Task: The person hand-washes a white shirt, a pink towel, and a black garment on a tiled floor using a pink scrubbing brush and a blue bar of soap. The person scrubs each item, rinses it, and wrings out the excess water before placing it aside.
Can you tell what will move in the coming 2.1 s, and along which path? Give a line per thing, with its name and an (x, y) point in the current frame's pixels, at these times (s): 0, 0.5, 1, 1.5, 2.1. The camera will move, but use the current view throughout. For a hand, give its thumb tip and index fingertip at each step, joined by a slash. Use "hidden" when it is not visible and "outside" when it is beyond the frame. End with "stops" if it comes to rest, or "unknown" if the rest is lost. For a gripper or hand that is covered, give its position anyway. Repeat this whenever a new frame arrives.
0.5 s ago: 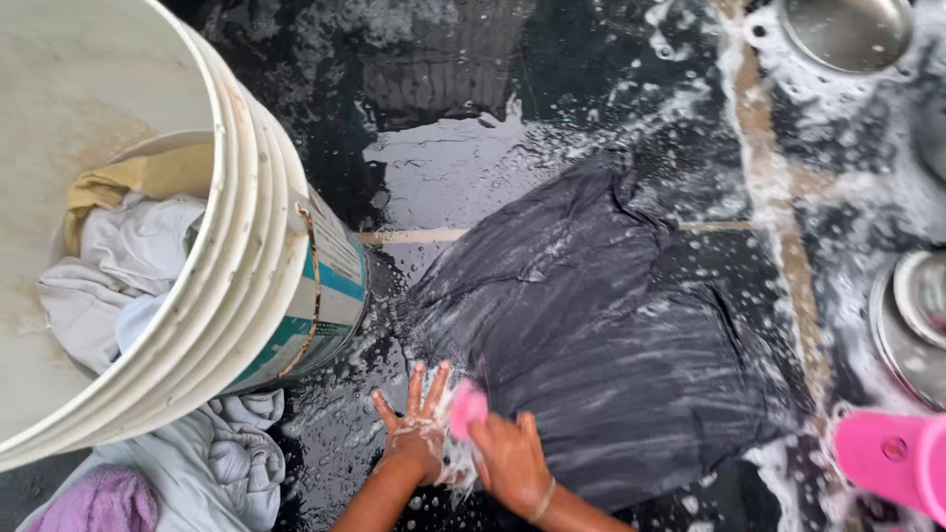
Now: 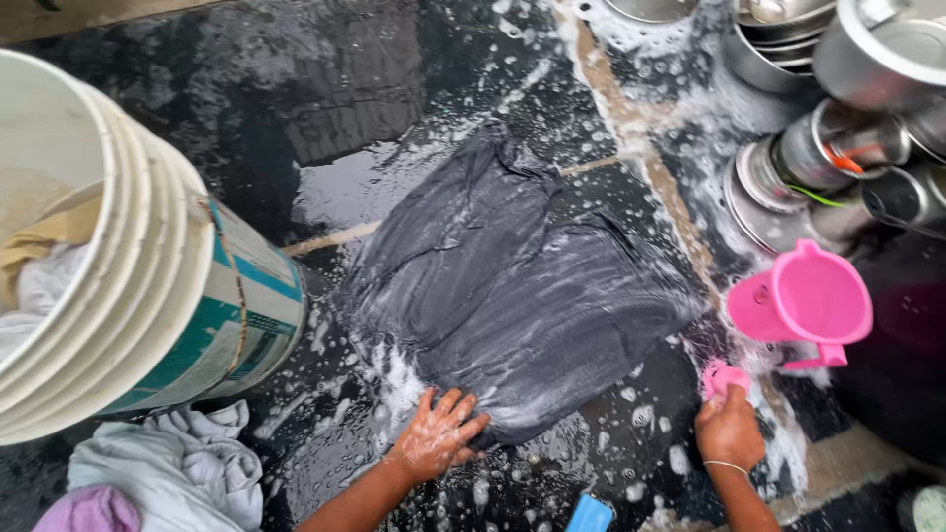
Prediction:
black shorts: (510, 303) (519, 280) (463, 394) (530, 262) (480, 306)
pink scrubbing brush: (721, 386) (719, 416) stops
left hand: (470, 460)/(483, 418) (530, 334)/(500, 325) (321, 305)/(335, 298) (249, 127)/(329, 108) (368, 361)/(330, 335)
right hand: (713, 400)/(730, 388) (507, 424)/(535, 385) (533, 448)/(528, 428) (688, 290)/(697, 254) (671, 409)/(701, 380)

